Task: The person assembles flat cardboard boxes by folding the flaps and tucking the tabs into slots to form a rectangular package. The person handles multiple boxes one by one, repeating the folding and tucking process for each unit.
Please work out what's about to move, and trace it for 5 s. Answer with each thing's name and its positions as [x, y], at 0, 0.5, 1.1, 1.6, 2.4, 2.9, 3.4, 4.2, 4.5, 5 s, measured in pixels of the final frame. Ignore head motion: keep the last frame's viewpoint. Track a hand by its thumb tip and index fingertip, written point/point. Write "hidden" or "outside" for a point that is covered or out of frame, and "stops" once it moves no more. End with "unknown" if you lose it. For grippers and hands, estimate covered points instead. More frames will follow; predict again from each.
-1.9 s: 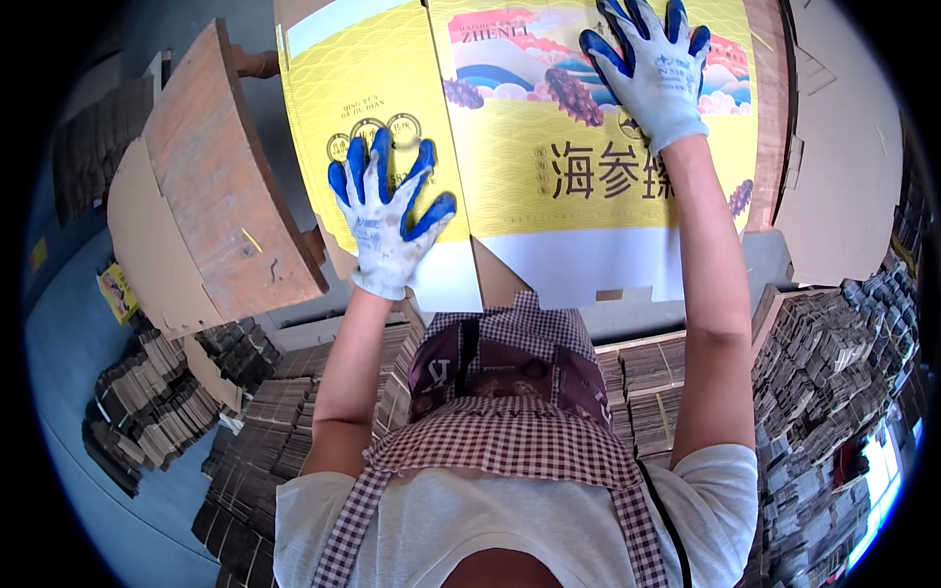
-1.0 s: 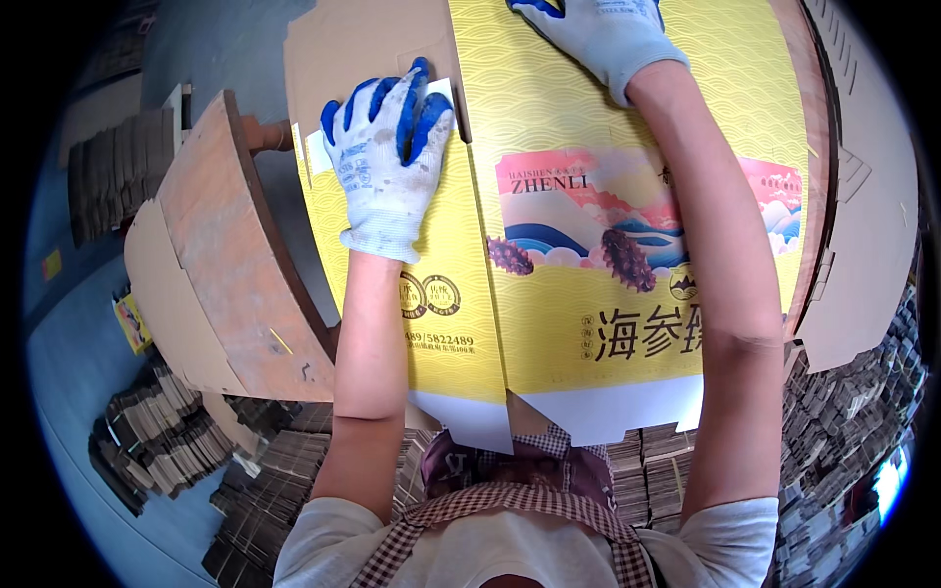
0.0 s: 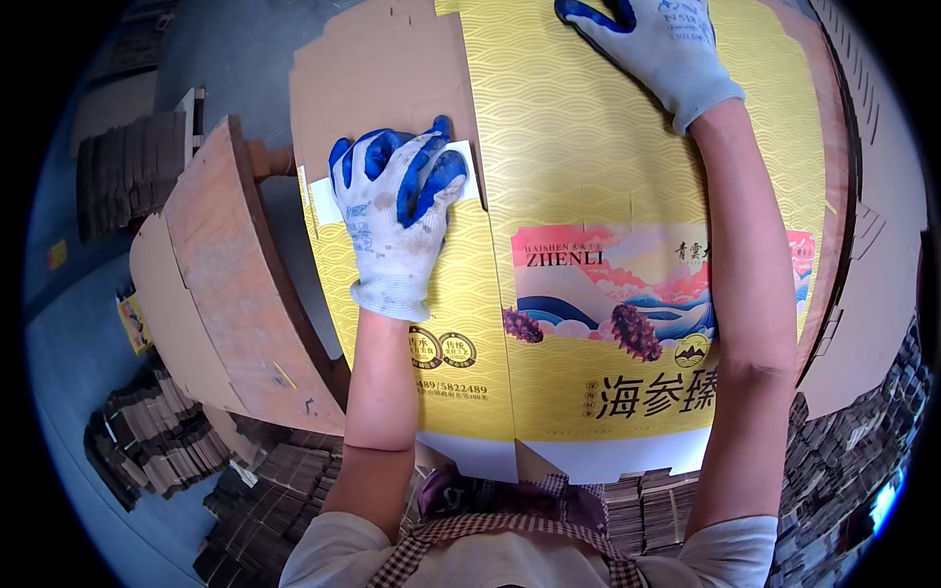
yellow printed cardboard box: [573, 272] [569, 275] [560, 266] [559, 268] [567, 269] [559, 266] [572, 258] [556, 291] stops
left hand: [459, 175]/[434, 143] [450, 180]/[423, 146] [429, 192]/[401, 154] [427, 180]/[404, 150] [429, 170]/[412, 146] [428, 170]/[416, 142] [433, 149]/[415, 124] [430, 149]/[420, 129] [427, 145]/[416, 124] [424, 139]/[418, 118]
right hand: [574, 6]/outside outside [585, 18]/outside [586, 22]/outside [587, 20]/outside [578, 21]/outside unknown

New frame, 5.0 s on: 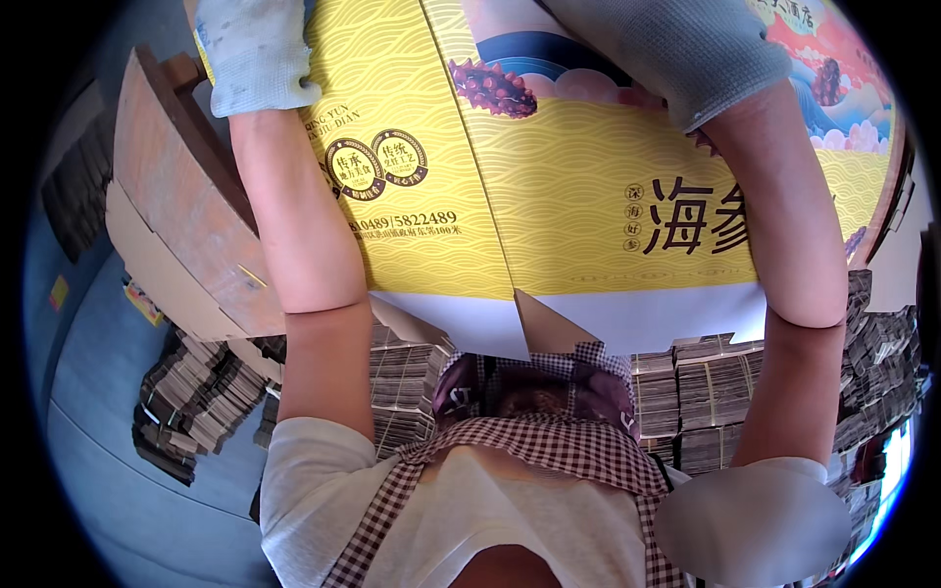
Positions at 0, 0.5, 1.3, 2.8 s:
yellow printed cardboard box: [551, 66] [560, 75] [546, 33] [569, 113]
left hand: outside outside outside [528, 335]/[531, 331]

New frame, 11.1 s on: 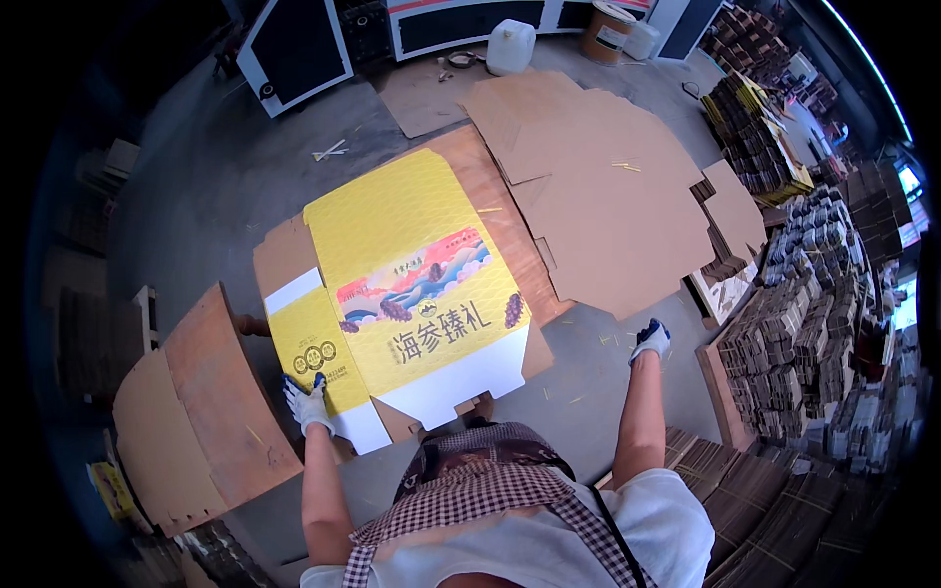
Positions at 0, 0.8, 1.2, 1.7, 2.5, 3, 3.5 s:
yellow printed cardboard box: [397, 301] [379, 302] [312, 349] stops
brown die-cut cardboard sheet: [610, 198] [584, 230] [449, 264] [479, 245] [483, 266] [463, 289] [490, 269]
brown die-cut cardboard sheet: [159, 448] [159, 448] [159, 448] [154, 475] [188, 444] [251, 386] [274, 376]
left hand: [315, 381]/[275, 380] [314, 381]/[279, 380] [300, 410]/[274, 404] [215, 471]/[200, 482] [254, 504]/[256, 496] [320, 457]/[325, 442] [347, 455]/[349, 443]
right hand: [638, 313]/[634, 320] [631, 361]/[627, 353] [592, 255]/[596, 243] [509, 275]/[516, 256] [548, 307]/[576, 294] [580, 305]/[582, 307] [606, 300]/[619, 297]

